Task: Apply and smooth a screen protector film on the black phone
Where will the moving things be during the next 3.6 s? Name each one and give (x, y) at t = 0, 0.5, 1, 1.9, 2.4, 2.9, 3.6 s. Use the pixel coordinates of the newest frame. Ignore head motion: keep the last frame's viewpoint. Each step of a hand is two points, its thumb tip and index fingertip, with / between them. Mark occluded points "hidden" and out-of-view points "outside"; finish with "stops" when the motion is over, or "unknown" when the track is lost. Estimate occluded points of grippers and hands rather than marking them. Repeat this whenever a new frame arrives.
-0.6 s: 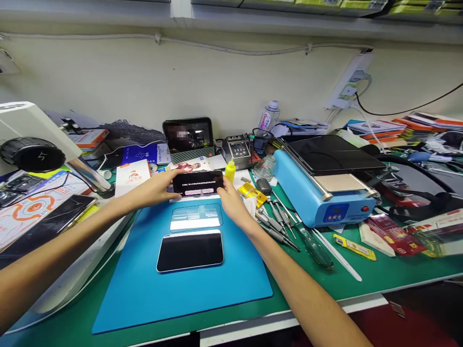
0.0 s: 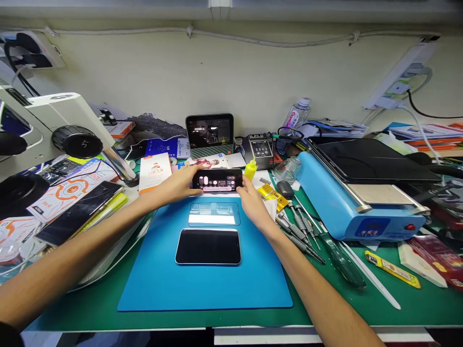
left hand: (203, 191)/(206, 169) (211, 184)/(205, 170) (215, 163)/(206, 175) unknown

